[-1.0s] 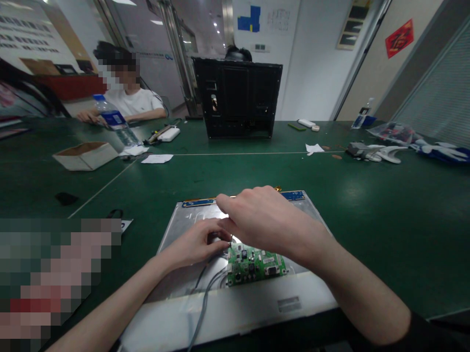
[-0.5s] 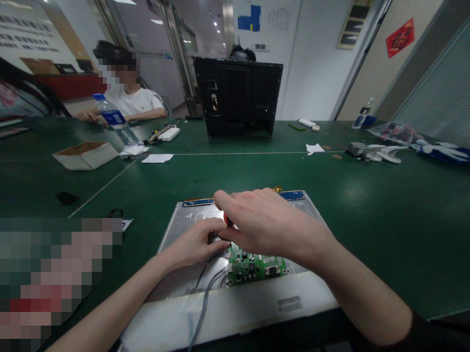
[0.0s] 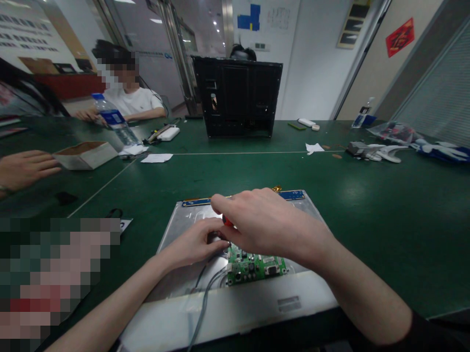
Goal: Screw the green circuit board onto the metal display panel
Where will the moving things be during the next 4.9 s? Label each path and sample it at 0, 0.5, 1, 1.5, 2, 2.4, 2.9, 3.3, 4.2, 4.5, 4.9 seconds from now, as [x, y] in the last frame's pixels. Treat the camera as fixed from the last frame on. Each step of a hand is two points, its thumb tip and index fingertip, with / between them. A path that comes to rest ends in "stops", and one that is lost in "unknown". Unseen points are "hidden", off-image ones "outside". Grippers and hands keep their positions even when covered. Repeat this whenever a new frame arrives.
right hand: [221, 227]/[218, 218] [213, 228]/[217, 217] [220, 223]/[219, 215] [214, 224]/[218, 219] [212, 230]/[215, 219] [222, 227]/[217, 217] [210, 228]/[221, 225] [221, 229]/[217, 220] [222, 229]/[214, 217] [215, 230]/[214, 213] [210, 226]/[221, 223]

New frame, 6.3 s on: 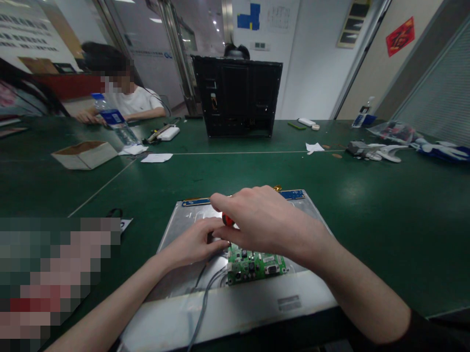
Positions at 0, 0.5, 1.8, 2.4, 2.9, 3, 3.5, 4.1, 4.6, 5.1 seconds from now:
right hand: [215, 227]/[215, 215] [221, 225]/[218, 217] [211, 229]/[220, 226] [216, 229]/[215, 216] [212, 227]/[218, 221] [216, 226]/[216, 218] [210, 229]/[216, 222] [215, 229]/[215, 219] [218, 231]/[213, 220] [211, 224]/[220, 218]

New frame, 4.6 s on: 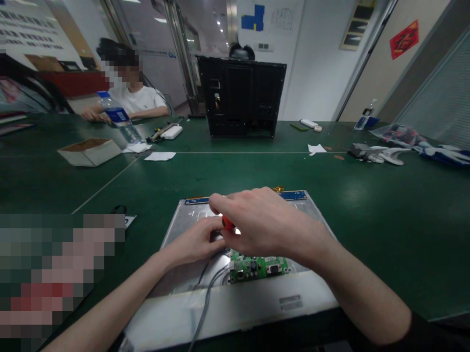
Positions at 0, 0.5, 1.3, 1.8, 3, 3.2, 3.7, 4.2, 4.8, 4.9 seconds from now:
left hand: [228, 241]/[232, 241] [230, 241]/[229, 242] [229, 241]/[232, 240] [230, 241]/[231, 240] [224, 231]/[229, 235] [223, 233]/[229, 235] [231, 240]/[233, 244] stops
right hand: [223, 229]/[217, 218] [215, 222]/[223, 216] [222, 223]/[223, 215] [220, 223]/[224, 218] [226, 222]/[224, 218] stops

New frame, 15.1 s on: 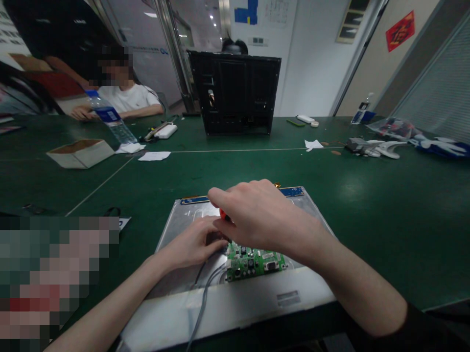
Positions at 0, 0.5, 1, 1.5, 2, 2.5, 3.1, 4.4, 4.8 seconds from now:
red and black screwdriver: [224, 215] [224, 215] [222, 214] [223, 214] [227, 217] [225, 215] [224, 215] [232, 206] [245, 196]
left hand: [226, 241]/[226, 241] [228, 240]/[226, 243] [227, 241]/[226, 242] [226, 240]/[226, 245] [225, 241]/[227, 245] [225, 241]/[226, 246] [226, 240]/[228, 246] [215, 223]/[220, 223] [220, 230]/[220, 232]
right hand: [217, 215]/[216, 211] [218, 216]/[216, 211] [216, 216]/[216, 212] [218, 216]/[215, 208] [220, 219]/[214, 209] [220, 211]/[216, 207] [219, 212]/[215, 208] [224, 206]/[223, 201] [237, 196]/[240, 187]

